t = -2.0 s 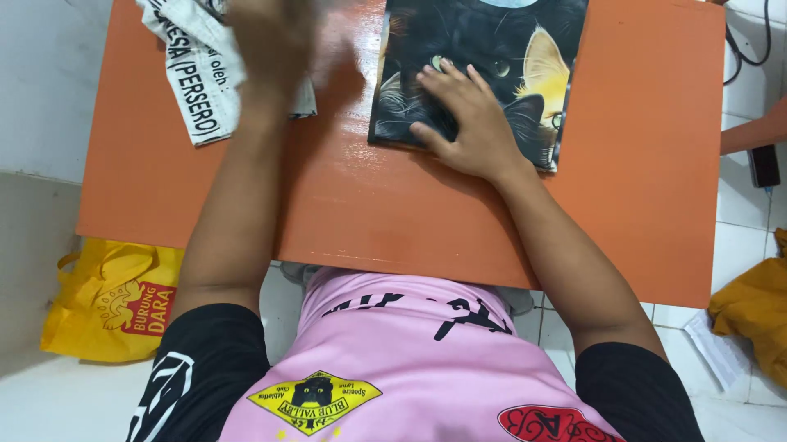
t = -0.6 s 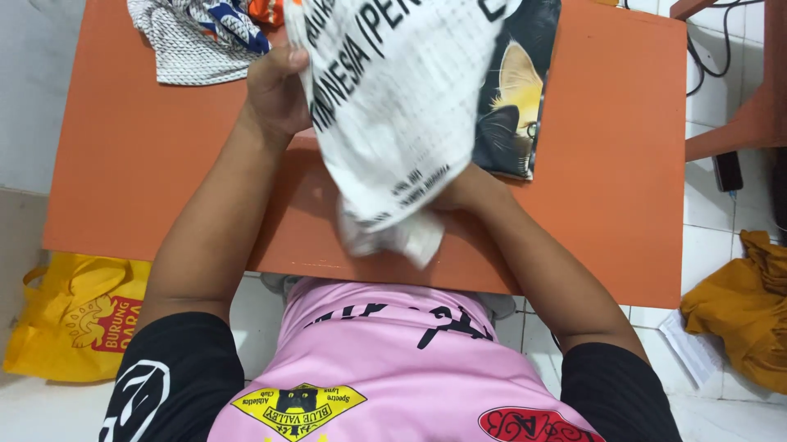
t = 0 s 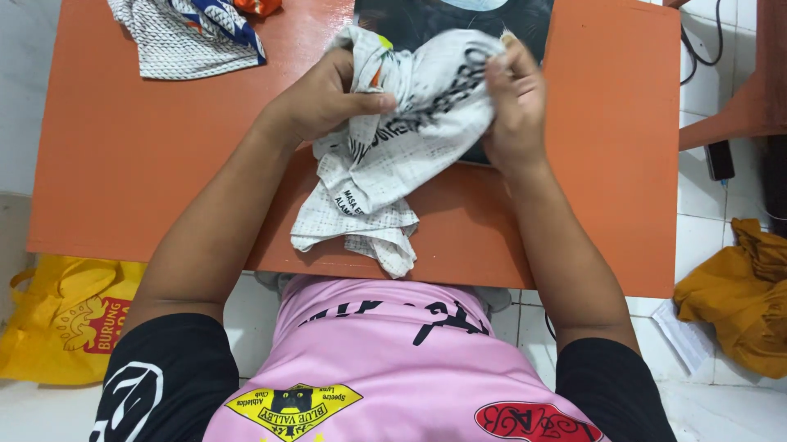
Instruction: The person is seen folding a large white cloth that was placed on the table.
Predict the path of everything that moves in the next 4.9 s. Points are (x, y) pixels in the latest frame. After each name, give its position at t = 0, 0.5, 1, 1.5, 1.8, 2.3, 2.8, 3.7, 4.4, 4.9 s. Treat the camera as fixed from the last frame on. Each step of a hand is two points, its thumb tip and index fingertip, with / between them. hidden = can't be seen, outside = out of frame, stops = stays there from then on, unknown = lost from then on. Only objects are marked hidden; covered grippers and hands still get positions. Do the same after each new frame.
white printed UREA shirt: (387, 141) (378, 148) (399, 111) (461, 86) (407, 98) (408, 111) (411, 88) (386, 117) (407, 133) (391, 135)
left hand: (387, 107)/(398, 92) (367, 66)/(388, 70) (386, 70)/(396, 60) (372, 71)/(383, 60) (371, 77)/(380, 68) (382, 80)/(392, 74) (389, 92)/(401, 83) (413, 107)/(433, 90) (387, 110)/(420, 94) (348, 101)/(390, 86)
right hand: (495, 62)/(494, 80) (628, 26)/(595, 65) (482, 96)/(476, 89) (732, 56)/(700, 38) (609, 60)/(610, 25) (443, 115)/(447, 87) (541, 65)/(506, 44) (414, 148)/(425, 69) (485, 102)/(473, 72) (473, 168)/(440, 153)

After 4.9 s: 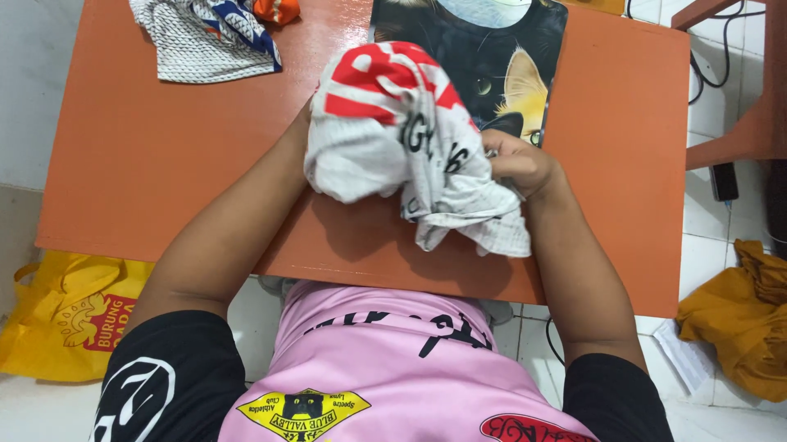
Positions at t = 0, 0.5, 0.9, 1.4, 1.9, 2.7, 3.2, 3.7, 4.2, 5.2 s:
white printed UREA shirt: (406, 141) (389, 143) (406, 150) (454, 120) (447, 126) (440, 154) (479, 151) (497, 174) (459, 149) (520, 224)
left hand: (366, 107)/(406, 93) (319, 158)/(365, 142) (300, 157)/(354, 139) (305, 87)/(380, 68) (302, 47)/(391, 27) (372, 67)/(449, 70) (409, 101)/(423, 107) (415, 194)/(439, 172) (346, 144)/(401, 117) (397, 225)/(403, 217)
right hand: (485, 177)/(453, 161) (482, 131)/(453, 101) (479, 121)/(457, 119) (646, 65)/(568, 62) (594, 79)/(540, 77) (503, 107)/(477, 88) (601, 88)/(566, 60) (658, 69)/(622, 60) (661, 73)/(653, 92) (702, 237)/(670, 233)

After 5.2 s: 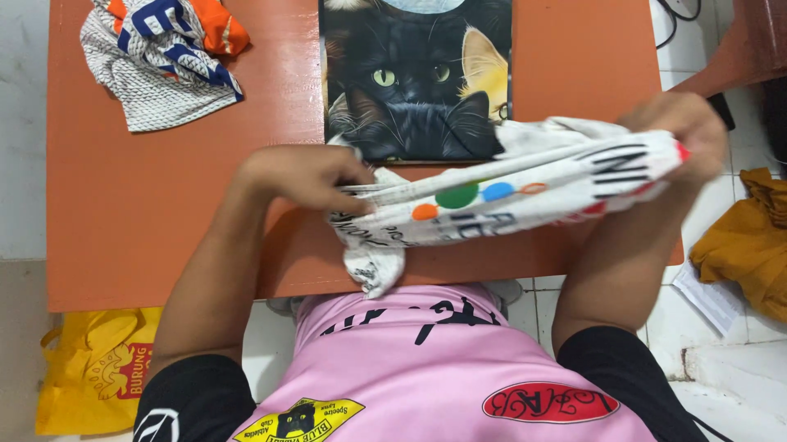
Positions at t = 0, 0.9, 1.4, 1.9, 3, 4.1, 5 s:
white printed UREA shirt: (492, 190) (395, 141) (383, 146) (375, 129) (376, 141) (377, 150) (382, 116)
left hand: (370, 217)/(378, 209) (216, 67)/(228, 63) (165, 72)/(171, 55) (86, 33)/(100, 36) (122, 47)/(130, 41) (135, 37)/(135, 36) (235, 60)/(218, 14)
right hand: (682, 163)/(649, 166) (559, 55)/(571, 73) (524, 66)/(532, 63) (595, 29)/(600, 31) (523, 66)/(543, 21) (533, 82)/(544, 73) (537, 52)/(550, 9)

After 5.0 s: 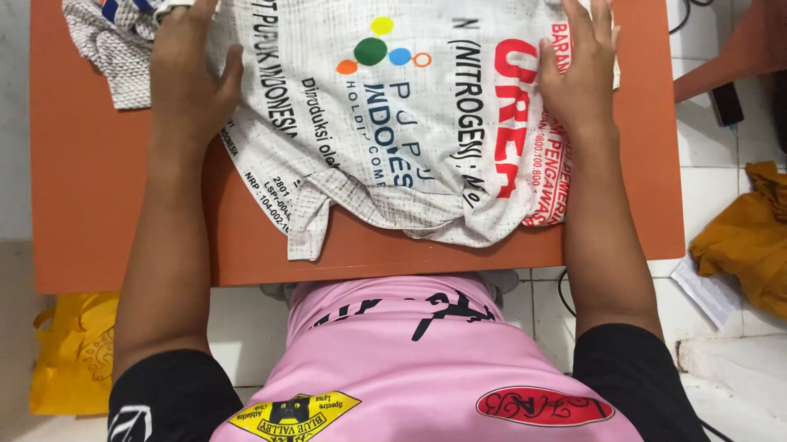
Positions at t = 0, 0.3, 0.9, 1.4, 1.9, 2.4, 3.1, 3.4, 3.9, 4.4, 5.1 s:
white printed UREA shirt: (387, 110) (388, 109) (392, 106) (396, 113) (394, 122) (398, 129) (386, 135) (380, 136) (387, 129) (388, 130) (388, 142)
left hand: (233, 48)/outside (325, 212)/(311, 172) (194, 200)/(193, 202) (156, 222)/(144, 198) (161, 240)/(118, 251) (106, 246)/(89, 256) (78, 232)/(64, 229) (82, 231)/(72, 231) (110, 185)/(103, 196) (117, 204)/(117, 196) (169, 202)/(167, 208)
right hand: (554, 45)/outside (472, 196)/(497, 146) (530, 193)/(539, 174) (483, 209)/(551, 163) (644, 169)/(647, 161) (585, 225)/(675, 164) (777, 204)/(723, 187) outside/(763, 166) (706, 131)/(709, 96) (622, 193)/(629, 167) (614, 227)/(610, 219)

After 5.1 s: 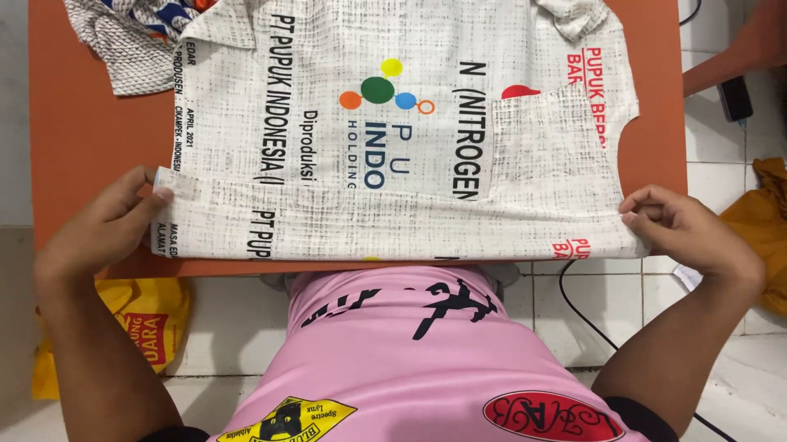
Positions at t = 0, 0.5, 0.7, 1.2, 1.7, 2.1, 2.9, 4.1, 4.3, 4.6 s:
white printed UREA shirt: (391, 133) (394, 132) (393, 131) (393, 120) (391, 118) (392, 123) (390, 117) (382, 115) (385, 107) (383, 121)
left hand: (169, 194)/(166, 200) (166, 200)/(178, 200) (152, 193)/(164, 200) (153, 144)/(135, 149) (269, 38)/outside (243, 29)/(214, 1) (131, 13)/outside outside outside (192, 10)/outside
right hand: (624, 221)/(620, 213) (566, 136)/(580, 119) (633, 128)/(637, 131) (610, 89)/(624, 80) (569, 24)/(586, 0) (641, 6)/outside (628, 6)/outside (584, 5)/outside outside (559, 27)/outside

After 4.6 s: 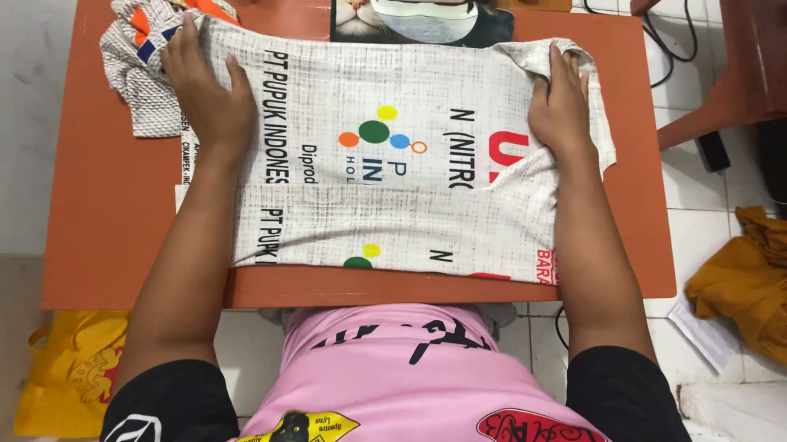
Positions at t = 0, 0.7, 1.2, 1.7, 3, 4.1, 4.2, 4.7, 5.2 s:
left hand: (225, 58)/(180, 13) (249, 64)/(183, 15) (241, 62)/(170, 17) (252, 64)/(189, 9) (238, 61)/(163, 7) (199, 165)/(203, 150) (195, 174)/(195, 157) (163, 239)/(158, 215) (163, 249)/(155, 231)
right hand: (545, 76)/(559, 41) (579, 53)/(586, 45) (580, 54)/(590, 38) (521, 68)/(562, 27) (534, 65)/(554, 29) (604, 141)/(636, 101) (600, 155)/(636, 113) (614, 247)/(620, 234) (656, 251)/(663, 230)

